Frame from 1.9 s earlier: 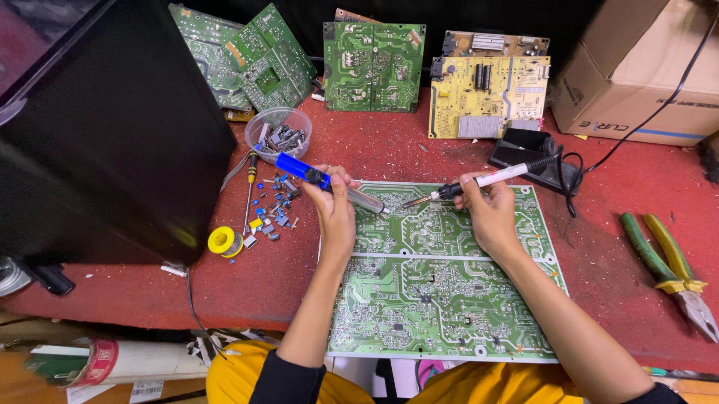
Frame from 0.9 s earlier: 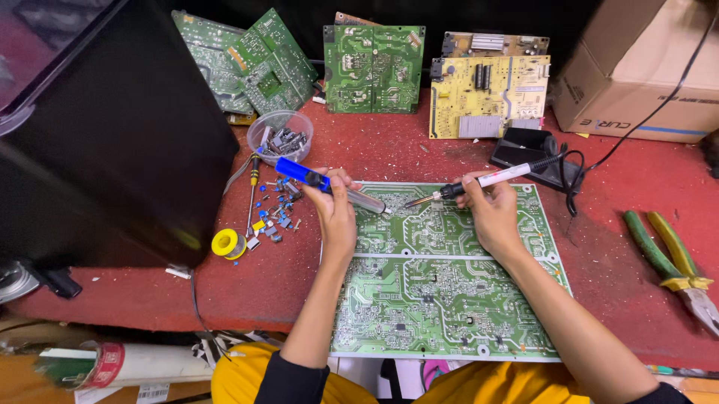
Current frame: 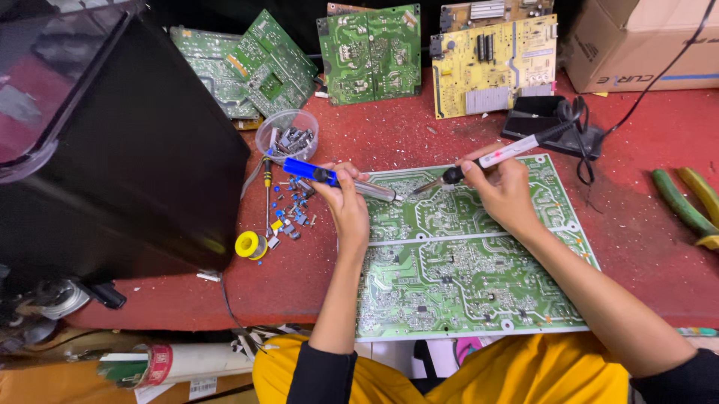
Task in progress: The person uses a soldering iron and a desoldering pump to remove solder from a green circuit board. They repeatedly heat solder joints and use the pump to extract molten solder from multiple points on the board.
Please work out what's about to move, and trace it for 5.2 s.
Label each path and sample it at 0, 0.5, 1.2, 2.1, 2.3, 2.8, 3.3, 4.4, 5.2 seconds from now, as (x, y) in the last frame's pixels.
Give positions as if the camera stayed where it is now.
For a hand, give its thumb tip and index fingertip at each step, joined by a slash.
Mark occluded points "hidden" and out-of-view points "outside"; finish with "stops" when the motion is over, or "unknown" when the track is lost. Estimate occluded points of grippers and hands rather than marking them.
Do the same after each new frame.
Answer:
white and black soldering iron: (481, 164) (462, 171) (489, 159) (485, 159) (476, 154) stops
left hand: (338, 174)/(333, 166) (334, 176)/(329, 168) (349, 172)/(347, 162) (316, 174)/(322, 172) (311, 174)/(322, 173) (316, 168)/(328, 167) (303, 169)/(325, 169) (316, 167)/(328, 176) (328, 171)/(325, 161)
right hand: (466, 164)/(470, 160) (441, 176)/(443, 171) (482, 153)/(479, 153) (481, 148)/(479, 150) (468, 145)/(466, 146) stops

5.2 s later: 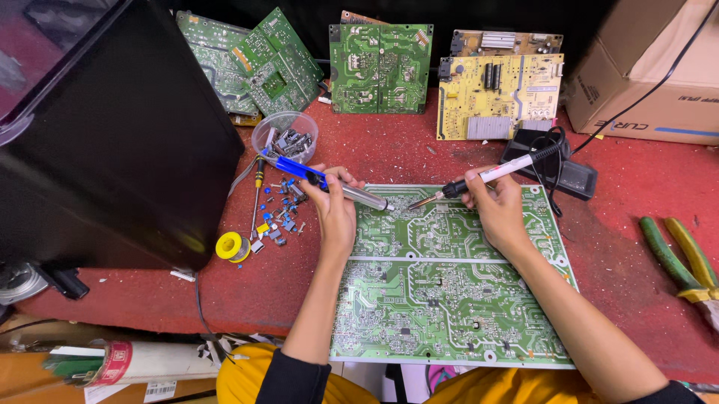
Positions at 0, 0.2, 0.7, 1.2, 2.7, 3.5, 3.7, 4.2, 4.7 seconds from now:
white and black soldering iron: (475, 181) (474, 180) (475, 181) (475, 183) (464, 202) stops
right hand: (470, 172)/(467, 174) (468, 173)/(467, 173) (465, 176)/(467, 175) (465, 179)/(468, 175) (458, 193)/(455, 195) stops

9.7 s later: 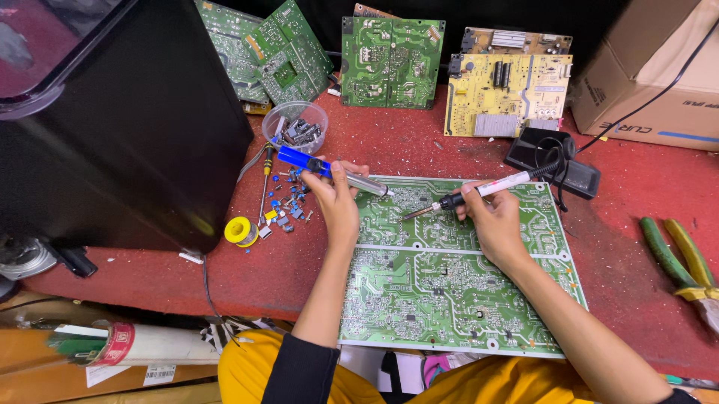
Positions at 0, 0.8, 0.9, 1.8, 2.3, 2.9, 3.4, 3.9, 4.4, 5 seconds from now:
blue and silver desoldering pump: (333, 172) (332, 171) (332, 171) (325, 174) (287, 257) (301, 251) (332, 215) (327, 222) (337, 228) (354, 237)
left hand: (333, 165)/(324, 159) (333, 165)/(323, 159) (332, 165)/(323, 158) (325, 168)/(314, 161) (281, 252)/(275, 250) (304, 246)/(292, 246) (332, 209)/(323, 199) (334, 218)/(323, 210) (351, 228)/(339, 216) (372, 236)/(358, 225)

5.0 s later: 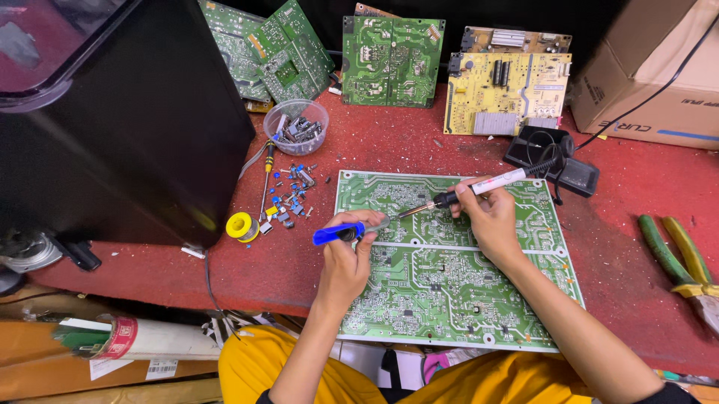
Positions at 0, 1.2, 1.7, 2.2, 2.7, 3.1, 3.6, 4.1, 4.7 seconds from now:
white and black soldering iron: (466, 191) (470, 191) (469, 192) (469, 192) (470, 191) (488, 187) (520, 201) stops
right hand: (461, 185)/(458, 186) (465, 184)/(462, 185) (464, 185)/(461, 186) (463, 184)/(462, 184) (466, 184)/(463, 184) (483, 179)/(478, 180) (514, 190)/(512, 190) stops

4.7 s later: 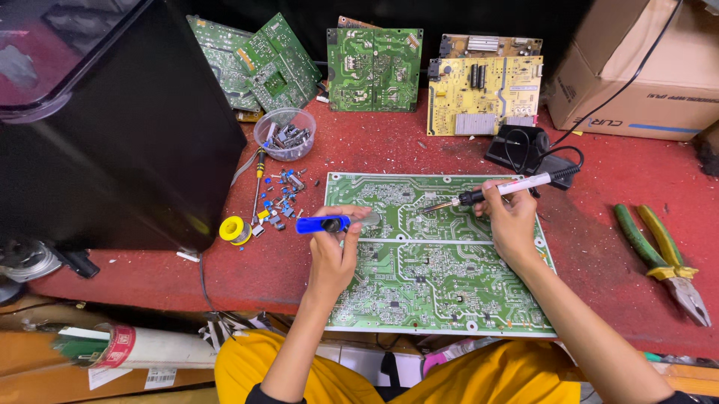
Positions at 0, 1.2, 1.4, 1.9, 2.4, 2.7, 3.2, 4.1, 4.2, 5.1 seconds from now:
blue and silver desoldering pump: (339, 223) (338, 183) (345, 187) (373, 193) (381, 194) (388, 192) (348, 191) (351, 196) (350, 193) (376, 192)
white and black soldering iron: (492, 192) (455, 161) (467, 157) (490, 191) (504, 189) (504, 189) (500, 190) (482, 177) (465, 165) (506, 188)
left hand: (358, 222)/(343, 212) (351, 178)/(340, 169) (354, 182)/(347, 173) (384, 193)/(377, 183) (395, 194)/(386, 184) (399, 193)/(394, 185) (332, 175)/(343, 180) (322, 175)/(327, 173) (323, 175)/(323, 177) (383, 192)/(380, 179)
right hand: (486, 183)/(485, 184) (433, 178)/(437, 169) (452, 161)/(454, 159) (483, 185)/(482, 183) (504, 179)/(499, 180) (503, 179)/(499, 180) (499, 180)/(495, 182) (469, 177)/(472, 175) (448, 173)/(453, 164) (505, 179)/(501, 180)

